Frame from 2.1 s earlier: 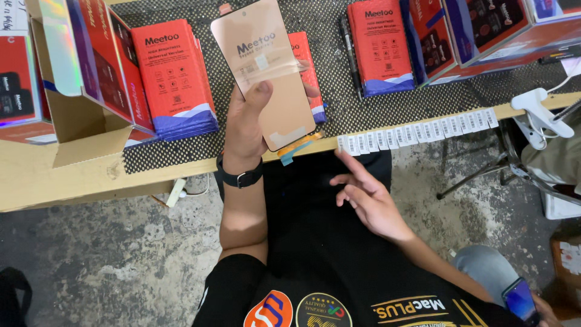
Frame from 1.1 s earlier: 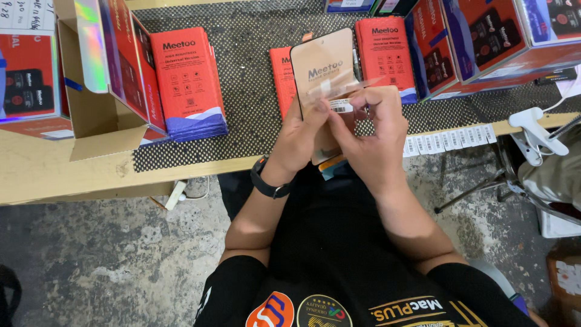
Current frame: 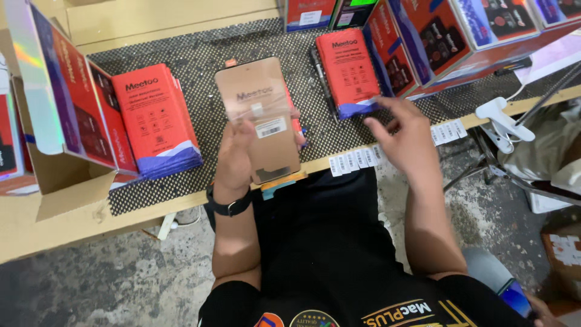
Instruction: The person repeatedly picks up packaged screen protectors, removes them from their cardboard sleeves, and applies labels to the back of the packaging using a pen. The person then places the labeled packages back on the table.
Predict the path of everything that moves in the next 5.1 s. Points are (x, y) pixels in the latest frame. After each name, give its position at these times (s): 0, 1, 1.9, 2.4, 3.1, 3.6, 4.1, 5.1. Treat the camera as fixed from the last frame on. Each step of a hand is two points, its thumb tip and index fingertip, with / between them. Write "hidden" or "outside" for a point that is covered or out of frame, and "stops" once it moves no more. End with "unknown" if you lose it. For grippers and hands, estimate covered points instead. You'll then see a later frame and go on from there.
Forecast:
phone screen panel with copper back: (259, 122) (245, 117) (258, 127) (296, 138) (306, 138) (307, 139) (305, 137) (237, 113)
white barcode label: (271, 128) (258, 123) (268, 132) (305, 146) (314, 146) (316, 146) (315, 144) (249, 114)
black and clear pen: (323, 84) (318, 71) (399, 144) (394, 171) (407, 168) (412, 164) (412, 163) (326, 82)
left hand: (247, 122)/(283, 109) (234, 121)/(264, 108) (246, 121)/(275, 109) (285, 140)/(303, 129) (292, 143)/(307, 132) (295, 143)/(309, 130) (293, 141)/(307, 129) (241, 126)/(249, 84)
right hand: (367, 126)/(376, 105) (321, 111)/(324, 95) (346, 145)/(349, 136) (320, 162)/(334, 161) (326, 158)/(340, 159) (329, 159)/(344, 161) (329, 155)/(344, 155) (311, 127)/(326, 106)

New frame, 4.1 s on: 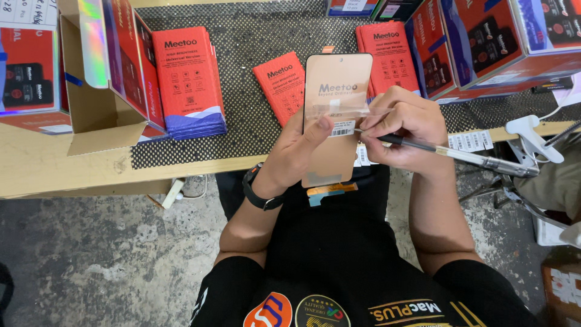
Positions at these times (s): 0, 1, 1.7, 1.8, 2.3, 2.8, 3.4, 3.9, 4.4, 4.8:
phone screen panel with copper back: (334, 120) (269, 87) (268, 81) (274, 78) (361, 97) (413, 98) (436, 84) (443, 71) (431, 90) (373, 112)
white barcode label: (341, 129) (280, 90) (279, 86) (286, 83) hidden hidden hidden hidden hidden hidden
black and clear pen: (447, 153) (361, 70) stops
red Meetoo cardboard sleeve: (287, 90) (287, 90) (287, 90) (287, 90) (287, 90) (287, 94) (274, 113) (317, 135) (337, 132) (336, 133)
left hand: (321, 122)/(337, 112) (271, 99)/(286, 59) (271, 99)/(280, 60) (274, 95)/(287, 59) (352, 116)/(345, 69) (314, 121)/(302, 97) (304, 131)/(287, 77) (337, 169)/(352, 99) (362, 161)/(364, 94) (366, 157)/(356, 94)
right hand: (357, 140)/(372, 142) (337, 115)/(355, 96) (318, 151)/(313, 135) (323, 155)/(326, 134) (344, 141)/(355, 104) (396, 131)/(420, 98) (412, 117)/(444, 86) (412, 108)/(456, 71) (413, 122)/(444, 95) (386, 149)/(397, 122)

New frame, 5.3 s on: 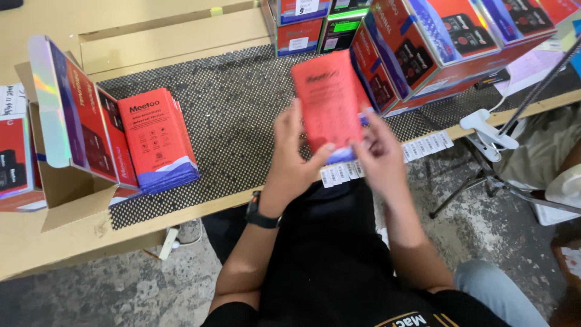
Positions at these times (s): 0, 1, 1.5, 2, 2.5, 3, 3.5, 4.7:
red Meetoo cardboard sleeve: (330, 106) (338, 84) (343, 88) stops
red Meetoo cardboard sleeve: (157, 137) (157, 137) (157, 137) (159, 147) (291, 172) (304, 170) (299, 181) (264, 129)
phone screen panel with copper back: hidden hidden hidden hidden hidden hidden (374, 168) (385, 138)
left hand: (334, 152)/(296, 104) (343, 136)/(336, 110) (299, 176)/(288, 147) (196, 189)/(185, 176) (260, 206)/(266, 183) (295, 204)/(273, 168) (289, 215)/(273, 190) (291, 180)/(277, 150)
right hand: (350, 147)/(366, 113) (349, 134)/(354, 95) (347, 159)/(340, 138) (315, 194)/(304, 194) (349, 166)/(350, 155) (357, 170)/(348, 163) (386, 171)/(375, 170) (424, 152)/(412, 153)

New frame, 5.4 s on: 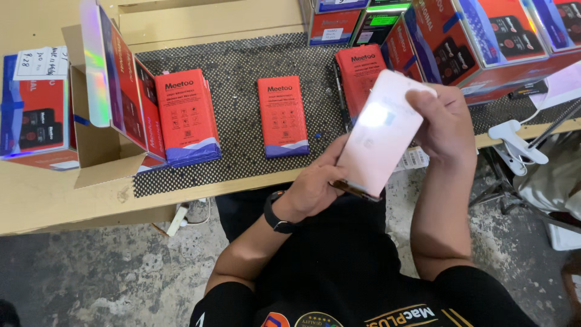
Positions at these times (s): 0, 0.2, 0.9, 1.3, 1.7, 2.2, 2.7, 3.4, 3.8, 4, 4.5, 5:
phone screen panel with copper back: (383, 134) (355, 99) (296, 71) (296, 72) (307, 57) (310, 54) (306, 59) (284, 63) (307, 67) stops
left hand: (347, 177)/(360, 139) (322, 178)/(321, 110) (304, 136)/(269, 80) (305, 142)/(273, 86) (318, 122)/(275, 73) (316, 113)/(320, 81) (307, 116)/(308, 76) (283, 119)/(286, 78) (304, 136)/(305, 89) (313, 136)/(304, 88) (312, 143)/(305, 96) (324, 138)/(306, 93)
right hand: (414, 98)/(408, 118) (417, 104)/(381, 119) (316, 155)/(319, 165) (333, 149)/(321, 154) (325, 135)/(327, 130) (324, 129)/(331, 111) (317, 134)/(316, 118) (313, 148)/(336, 121) (334, 138)/(355, 118) (342, 137)/(366, 120) (346, 139)/(371, 122) (322, 145)/(379, 106)

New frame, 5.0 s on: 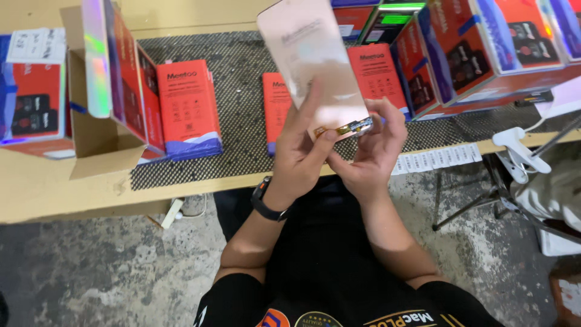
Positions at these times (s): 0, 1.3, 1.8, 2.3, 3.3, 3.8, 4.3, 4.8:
phone screen panel with copper back: (313, 65) (397, 150) (371, 119) (343, 94) (347, 134) (299, 167) (324, 122) (388, 82)
left hand: (332, 137)/(316, 90) (353, 186)/(378, 167) (338, 160)/(360, 135) (352, 186)/(322, 94) (358, 199)/(357, 188) (268, 153)/(276, 125) (284, 147)/(298, 124) (346, 147)/(357, 144)
right hand: (327, 144)/(389, 107) (472, 121)/(462, 87) (436, 104)/(422, 66) (338, 151)/(372, 80) (354, 191)/(355, 106) (322, 219)/(308, 134) (335, 177)/(341, 108) (374, 138)/(413, 87)

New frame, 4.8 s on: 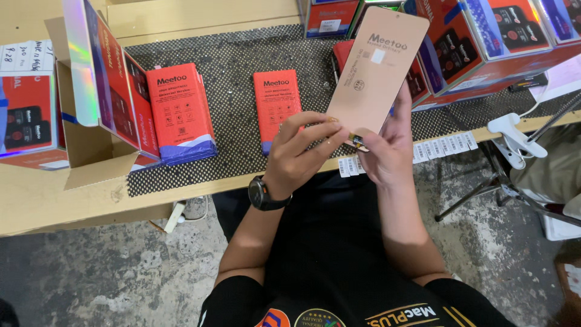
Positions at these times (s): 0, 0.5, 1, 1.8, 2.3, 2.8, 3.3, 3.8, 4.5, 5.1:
phone screen panel with copper back: (377, 77) (344, 69) (351, 73) (332, 68) (326, 75) (343, 116) (340, 120) (340, 125) stops
clear printed protective film: hidden (344, 69) (351, 73) (308, 119) (333, 167) (355, 170) (353, 173) (352, 178) (347, 181) (343, 179)
left hand: (337, 144)/(349, 141) (295, 117)/(293, 102) (313, 129)/(309, 110) (313, 117)/(299, 96) (295, 135)/(280, 97) (296, 165)/(293, 122) (292, 166)/(287, 121) (288, 170)/(285, 126) (284, 169)/(267, 113) (284, 166)/(268, 114)
right hand: (367, 134)/(403, 81) (408, 83)/(426, 53) (422, 52)/(417, 52) (313, 177)/(316, 177) (405, 188)/(400, 185) (423, 168)/(418, 167) (414, 169)/(411, 168) (413, 172)/(411, 171) (415, 178)/(411, 177) (414, 179)/(412, 176)

